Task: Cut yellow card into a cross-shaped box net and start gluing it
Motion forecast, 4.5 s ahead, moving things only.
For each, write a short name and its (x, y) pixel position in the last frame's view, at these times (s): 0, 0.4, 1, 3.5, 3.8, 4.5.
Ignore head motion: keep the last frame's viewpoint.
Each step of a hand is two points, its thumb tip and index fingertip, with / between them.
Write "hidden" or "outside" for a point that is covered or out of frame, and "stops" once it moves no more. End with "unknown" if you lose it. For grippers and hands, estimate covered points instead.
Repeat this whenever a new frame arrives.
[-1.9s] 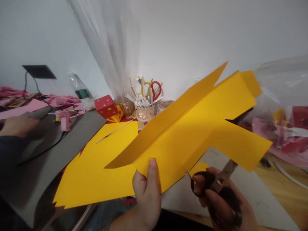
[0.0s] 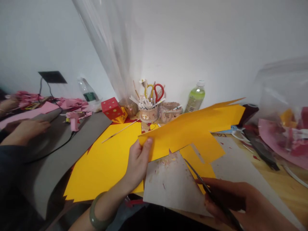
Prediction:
yellow card box net: (193, 128) (217, 135) (227, 140) (192, 150) (189, 160) (178, 148)
black-handled scissors: (207, 189) (208, 190) (208, 189) (223, 162) (222, 175) hidden
left hand: (153, 136)/(148, 151) (154, 134)/(145, 150) (155, 135)/(148, 152) (163, 180)/(166, 165) (136, 154)/(160, 148) (175, 156)/(167, 130)
right hand: (201, 200)/(192, 186) (208, 201)/(199, 194) (202, 202)/(192, 198) (205, 159)/(215, 150) (206, 171)/(211, 162) unknown

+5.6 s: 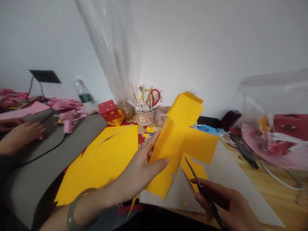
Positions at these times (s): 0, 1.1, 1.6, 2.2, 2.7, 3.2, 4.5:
yellow card box net: (176, 142) (177, 145) (178, 144) (178, 146) (179, 153) (167, 149) (170, 143)
black-handled scissors: (201, 187) (199, 185) (200, 182) (203, 173) (201, 170) (215, 157) (224, 154)
left hand: (171, 155)/(163, 130) (174, 159)/(165, 130) (172, 160)/(163, 132) (173, 155)/(166, 134) (171, 154)/(169, 145) (151, 138)/(153, 140) (165, 153)/(169, 150)
right hand: (193, 189)/(187, 183) (188, 187)/(184, 178) (188, 187)/(184, 178) (193, 159)/(197, 156) (193, 161)/(195, 156) (204, 155)/(207, 150) (208, 151)/(211, 147)

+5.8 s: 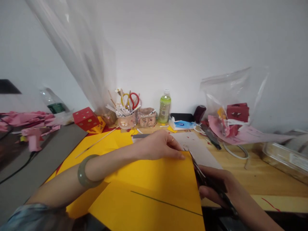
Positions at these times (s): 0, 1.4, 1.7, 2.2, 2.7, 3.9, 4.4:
yellow card box net: (147, 186) (144, 187) (144, 187) (145, 171) (164, 137) (161, 123) (163, 127)
black-handled scissors: (203, 178) (199, 176) (200, 176) (193, 166) (200, 155) (177, 181) (174, 181)
left hand: (185, 158)/(188, 161) (181, 159)/(185, 162) (182, 159)/(184, 161) (182, 148)/(184, 148) (154, 147)/(157, 164) (152, 150)/(149, 140) (156, 154)/(153, 142)
right hand: (191, 184)/(187, 179) (192, 187)/(199, 195) (189, 185)/(186, 183) (180, 170)/(179, 163) (188, 149)/(191, 147) (172, 194)/(170, 185) (170, 189)/(166, 183)

